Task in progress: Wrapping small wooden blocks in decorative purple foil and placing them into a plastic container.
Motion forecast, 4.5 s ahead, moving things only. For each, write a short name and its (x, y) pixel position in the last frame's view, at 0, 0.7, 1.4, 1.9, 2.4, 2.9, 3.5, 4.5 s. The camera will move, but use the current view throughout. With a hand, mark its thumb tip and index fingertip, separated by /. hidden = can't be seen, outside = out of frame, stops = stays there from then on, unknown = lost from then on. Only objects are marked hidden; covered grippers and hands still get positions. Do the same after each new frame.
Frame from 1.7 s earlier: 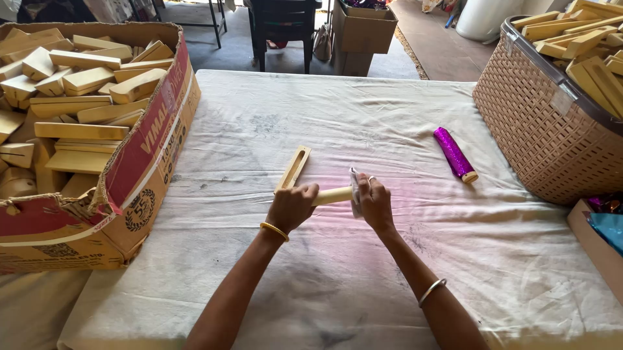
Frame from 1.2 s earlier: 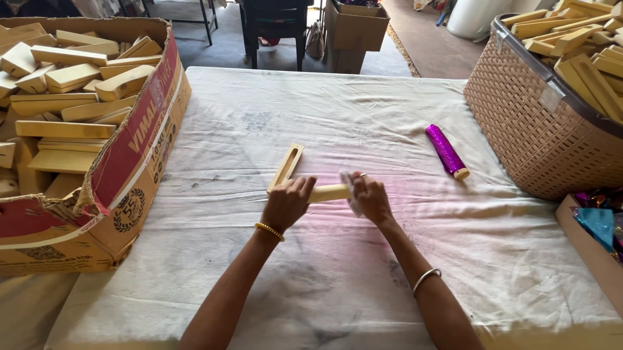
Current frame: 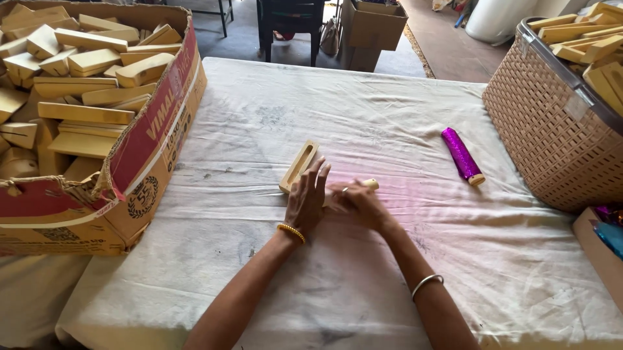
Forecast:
rounded wooden block: (346, 192) (340, 194) (337, 189) (345, 185) (336, 180) (340, 183) stops
white wiping cloth: (338, 197) (378, 186) (371, 184) (367, 178) (356, 176) (360, 181) stops
left hand: (313, 192)/(324, 163) (311, 193)/(325, 163) (321, 193)/(320, 161) (333, 196)/(336, 177) (332, 189)/(324, 167) (334, 192)/(327, 177) (338, 198)/(329, 181) (337, 199)/(333, 183)
right hand: (338, 203)/(329, 196) (361, 183)/(356, 177) (351, 188)/(345, 172) (364, 188)/(359, 172) (368, 180)/(367, 177) (362, 182)/(353, 183) (362, 179)/(361, 178) (364, 188)/(360, 179)

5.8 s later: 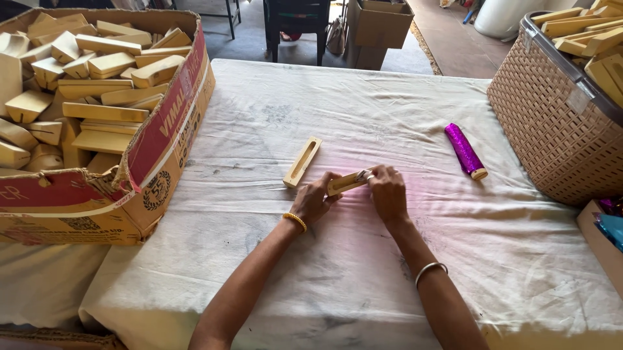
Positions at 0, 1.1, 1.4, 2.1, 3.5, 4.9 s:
rounded wooden block: (349, 182) (350, 178) (346, 178) (356, 175) (353, 176) (362, 202)
white wiping cloth: (366, 175) (340, 177) (349, 174) (342, 175) (393, 193) (366, 192)
left hand: (341, 194)/(338, 177) (338, 193)/(312, 152) (340, 191)/(318, 154) (325, 169)/(336, 185) (320, 168)/(334, 173) (357, 213)/(359, 191)
right hand: (370, 179)/(367, 174) (347, 185)/(342, 171) (351, 182)/(353, 163) (339, 189)/(334, 168) (392, 163)/(378, 177) (366, 188)/(374, 185)

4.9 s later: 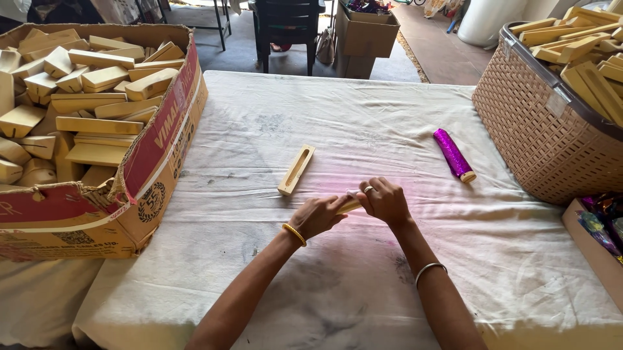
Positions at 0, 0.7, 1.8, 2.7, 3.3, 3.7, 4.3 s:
rounded wooden block: (351, 204) (332, 173) (367, 187) (376, 182) (368, 179) (372, 179) hidden
white wiping cloth: (355, 194) (437, 171) (471, 188) stops
purple and silver foil sheet: hidden hidden outside outside outside outside (369, 176)
left hand: (347, 215)/(349, 193) (308, 185)/(318, 170) (319, 202)/(306, 186) (322, 199)/(313, 181) (321, 198)/(310, 180) (324, 197)/(313, 179) (313, 179)/(337, 170)
right hand: (355, 190)/(363, 187) (429, 164)/(427, 170) outside outside outside outside (397, 157)/(404, 155)

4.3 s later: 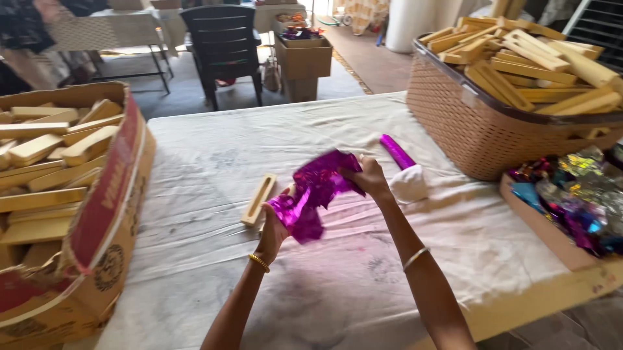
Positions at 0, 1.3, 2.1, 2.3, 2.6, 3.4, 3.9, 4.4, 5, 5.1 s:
purple and silver foil sheet: (313, 192) (321, 217) (317, 215) (319, 217) (320, 235) (318, 257) (320, 258) (321, 259) (304, 239) (287, 233)
left hand: (261, 206)/(286, 192) (274, 195)/(275, 199) (265, 199)/(266, 196) (268, 207)/(258, 191) (304, 215)/(295, 196) (306, 224)/(305, 219) (308, 219)/(311, 215) (317, 232)/(311, 223) (307, 215)/(288, 194) (305, 210)/(281, 183)
right hand: (337, 170)/(344, 167) (337, 190)/(341, 192) (339, 188)/(347, 192) (334, 191)/(339, 193) (326, 199)/(329, 200) (307, 213)/(301, 200) (312, 211)/(309, 208) (308, 210)/(306, 208) (305, 200)/(303, 190) (305, 201)/(309, 189)

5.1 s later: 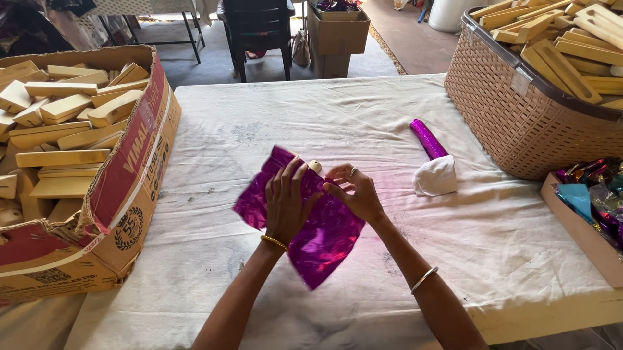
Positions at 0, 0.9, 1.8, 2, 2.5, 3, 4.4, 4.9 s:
purple and silver foil sheet: (305, 218) (324, 236) (322, 235) (326, 233) (322, 209) (300, 183) (325, 218) (346, 217)
left hand: (324, 195)/(302, 166) (316, 190)/(312, 191) (317, 192)/(319, 188) (317, 191)/(320, 187) (344, 210)/(329, 182) (297, 184)/(295, 165) (312, 199)/(311, 195) (317, 206)/(312, 193)
right hand: (325, 185)/(330, 173) (326, 194)/(325, 188) (325, 194)/(330, 173) (323, 196)/(322, 178) (344, 171)/(347, 169) (347, 174)/(345, 164) (345, 176)/(346, 176) (352, 179)/(367, 164)

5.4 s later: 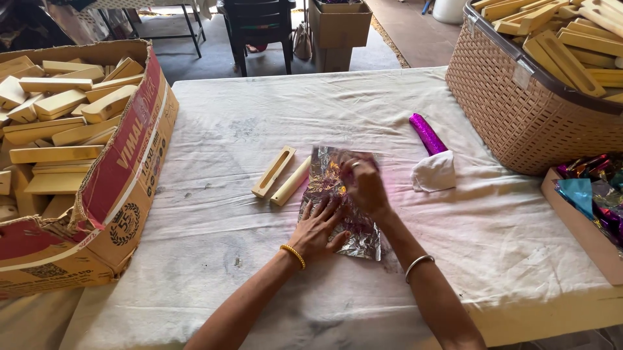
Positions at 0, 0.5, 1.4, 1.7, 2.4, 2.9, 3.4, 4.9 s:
rounded wooden block: (292, 182) (292, 182) (296, 175) (280, 155) (278, 162) (283, 162) (342, 154) (330, 168)
purple and silver foil sheet: (341, 202) (344, 214) (348, 210) (344, 211) (345, 210) (348, 211) (346, 219) (349, 217)
left hand: (349, 233)/(347, 204) (356, 238)/(348, 209) (300, 190)/(293, 177) (278, 173)/(269, 165) (278, 178)/(270, 167) (282, 182)/(274, 165) (329, 178)/(325, 162) (321, 198)/(298, 154)
right hand: (342, 175)/(347, 172) (351, 178)/(353, 166) (321, 192)/(319, 170) (322, 191)/(324, 170) (322, 191)/(323, 170) (322, 190)/(320, 172) (318, 205)/(323, 162) (347, 188)/(346, 166)

